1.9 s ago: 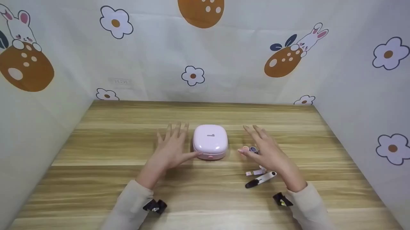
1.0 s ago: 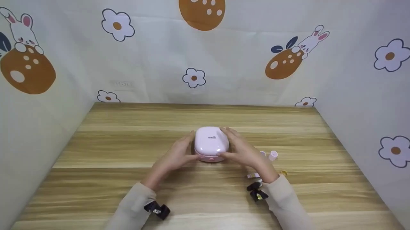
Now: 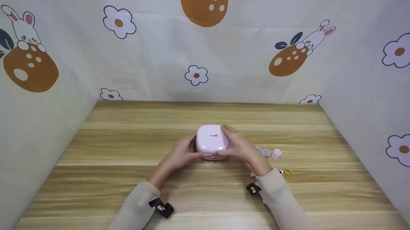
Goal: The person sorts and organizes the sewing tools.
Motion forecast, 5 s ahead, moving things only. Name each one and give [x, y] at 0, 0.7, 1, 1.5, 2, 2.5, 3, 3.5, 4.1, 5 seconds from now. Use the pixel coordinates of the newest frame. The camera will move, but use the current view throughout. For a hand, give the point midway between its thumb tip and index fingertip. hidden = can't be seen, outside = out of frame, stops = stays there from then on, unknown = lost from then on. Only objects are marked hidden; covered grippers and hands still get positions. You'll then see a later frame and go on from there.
pale pink hinged sewing box lid: [212, 139] [212, 139] [212, 138] [212, 136] [212, 135] [213, 129] [212, 123] [212, 121] [212, 117] [213, 112]
right hand: [217, 141] [216, 142] [215, 142] [214, 140] [215, 142] [220, 136] [220, 129] [222, 125] [222, 117] [220, 107]

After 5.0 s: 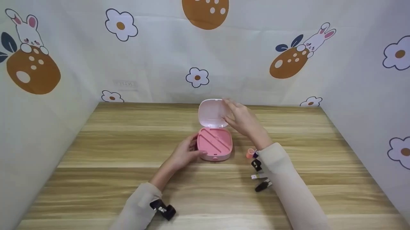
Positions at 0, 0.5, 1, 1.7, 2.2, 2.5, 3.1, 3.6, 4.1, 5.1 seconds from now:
pink insert tray: [215, 142] [215, 142] [215, 142] [215, 142] [215, 142] [211, 144] [210, 144] [212, 144] [218, 138] [233, 135]
right hand: [221, 109] [220, 108] [223, 112] [218, 136] [214, 143] [214, 144] [213, 144] [215, 142] [220, 138] [236, 134]

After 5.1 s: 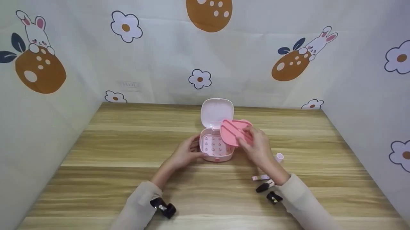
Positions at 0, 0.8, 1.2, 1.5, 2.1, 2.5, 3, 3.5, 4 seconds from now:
pink insert tray: [236, 133] [251, 132] [260, 130] [266, 129] [272, 131] [274, 135] [275, 138] stops
right hand: [238, 136] [253, 135] [261, 133] [267, 132] [273, 133] [276, 137] [276, 141] [276, 143] [278, 140]

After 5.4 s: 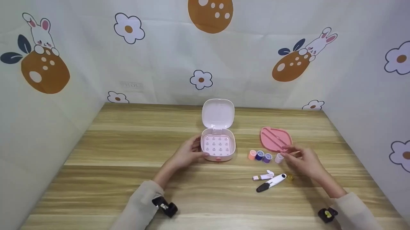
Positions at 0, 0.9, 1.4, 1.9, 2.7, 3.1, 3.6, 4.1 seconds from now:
pale pink thread spool: [279, 158] [280, 158] [280, 156] [279, 150] [268, 143] [265, 139] [259, 136] [256, 136]
right hand: [281, 153] [277, 160] [279, 158] [279, 151] [269, 143] [265, 139] [259, 136] [255, 136]

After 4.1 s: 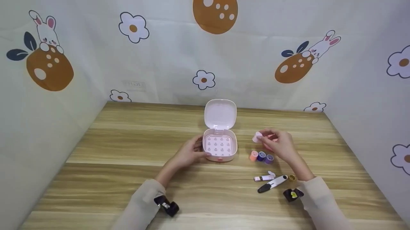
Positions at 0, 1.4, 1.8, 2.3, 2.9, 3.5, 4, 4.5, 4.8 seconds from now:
pale pink thread spool: [258, 137] [244, 134] [240, 133] [238, 131] [232, 133] [229, 135] stops
right hand: [257, 137] [243, 134] [240, 133] [237, 131] [232, 132] [228, 134] stops

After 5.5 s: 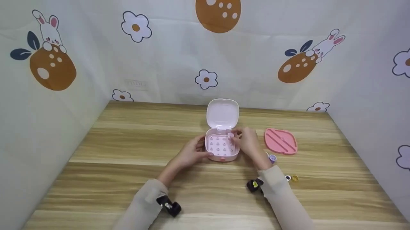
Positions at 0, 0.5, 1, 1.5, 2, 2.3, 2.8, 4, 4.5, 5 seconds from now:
right hand: [229, 137] [231, 138] [232, 139] [240, 137] [250, 139] [256, 141] [261, 147] [273, 158] stops

